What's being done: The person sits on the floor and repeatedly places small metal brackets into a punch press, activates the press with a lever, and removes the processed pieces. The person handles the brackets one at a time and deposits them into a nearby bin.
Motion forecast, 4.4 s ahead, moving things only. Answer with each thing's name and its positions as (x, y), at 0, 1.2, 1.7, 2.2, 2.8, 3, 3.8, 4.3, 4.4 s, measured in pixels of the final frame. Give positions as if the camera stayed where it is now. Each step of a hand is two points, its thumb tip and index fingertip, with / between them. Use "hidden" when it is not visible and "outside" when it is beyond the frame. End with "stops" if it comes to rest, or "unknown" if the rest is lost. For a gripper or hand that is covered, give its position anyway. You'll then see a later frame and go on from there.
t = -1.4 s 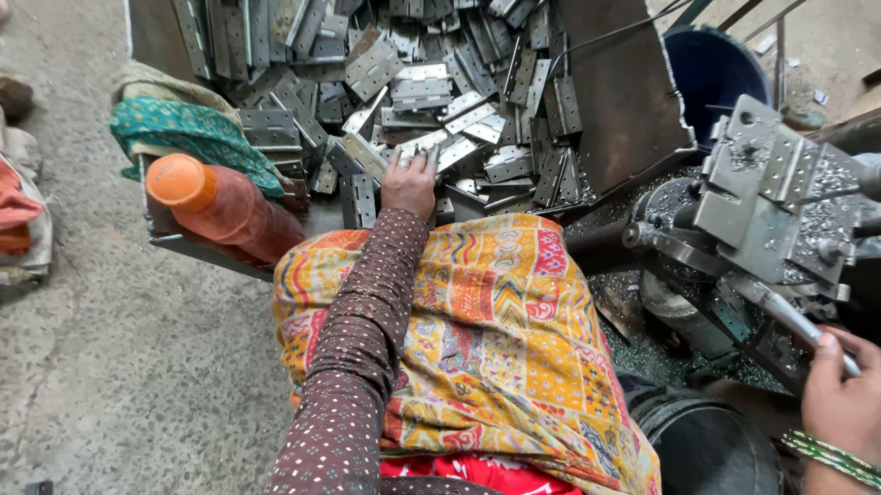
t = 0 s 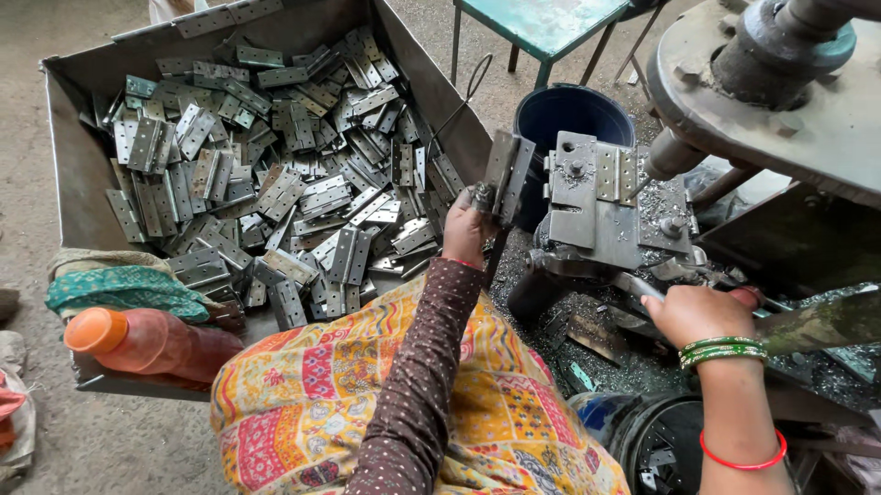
steel lever handle: (644, 290) (639, 295) (640, 324) (633, 345) (637, 342) (618, 366) (631, 334) stops
metal hinge with holes: (615, 175) (615, 175) (615, 164) (616, 162) (615, 141) hidden hidden hidden hidden
metal hinge with holes: (507, 176) (606, 231) (616, 218) (616, 214) (615, 184) (617, 172) (614, 179) (640, 236) (626, 208)
left hand: (487, 194)/(496, 189) (589, 254)/(584, 237) (624, 243)/(603, 235) (624, 243)/(603, 247) (617, 220)/(606, 223) (611, 225)/(605, 226) (617, 230)/(601, 241) (632, 250)/(629, 240) (639, 236)/(638, 224)
right hand: (649, 301)/(677, 318) (642, 311)/(672, 344) (639, 341)/(664, 355) (628, 368)/(651, 382) (625, 361)/(653, 377) (603, 378)/(627, 396) (632, 347)/(651, 358) (650, 327)/(672, 325) (649, 329)/(670, 326)

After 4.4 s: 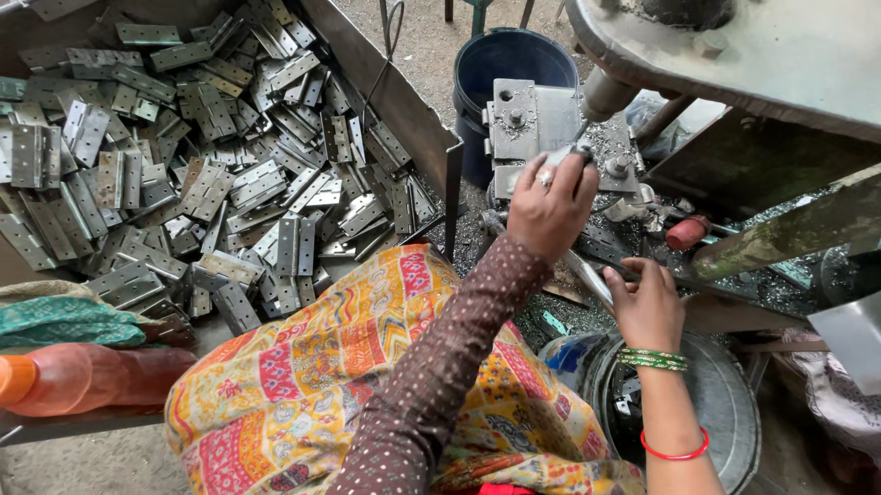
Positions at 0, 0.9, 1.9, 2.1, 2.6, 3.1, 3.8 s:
steel lever handle: (593, 281) (596, 293) (599, 287) (583, 309) (585, 298) (620, 276) (614, 281)
metal hinge with holes: (570, 155) (564, 166) (561, 132) (562, 126) (561, 113) (565, 118) (565, 118)
left hand: (587, 182)/(584, 169) (566, 193)/(553, 175) (560, 184)/(555, 191) (565, 175)/(553, 185) (564, 167)/(556, 172) (441, 218)/(432, 200) (357, 223)/(356, 195)
right hand: (608, 272)/(627, 266) (591, 300)/(613, 284) (590, 305)/(617, 316) (571, 317)/(594, 322) (576, 314)/(605, 326) (612, 291)/(631, 302) (602, 299)/(628, 312)

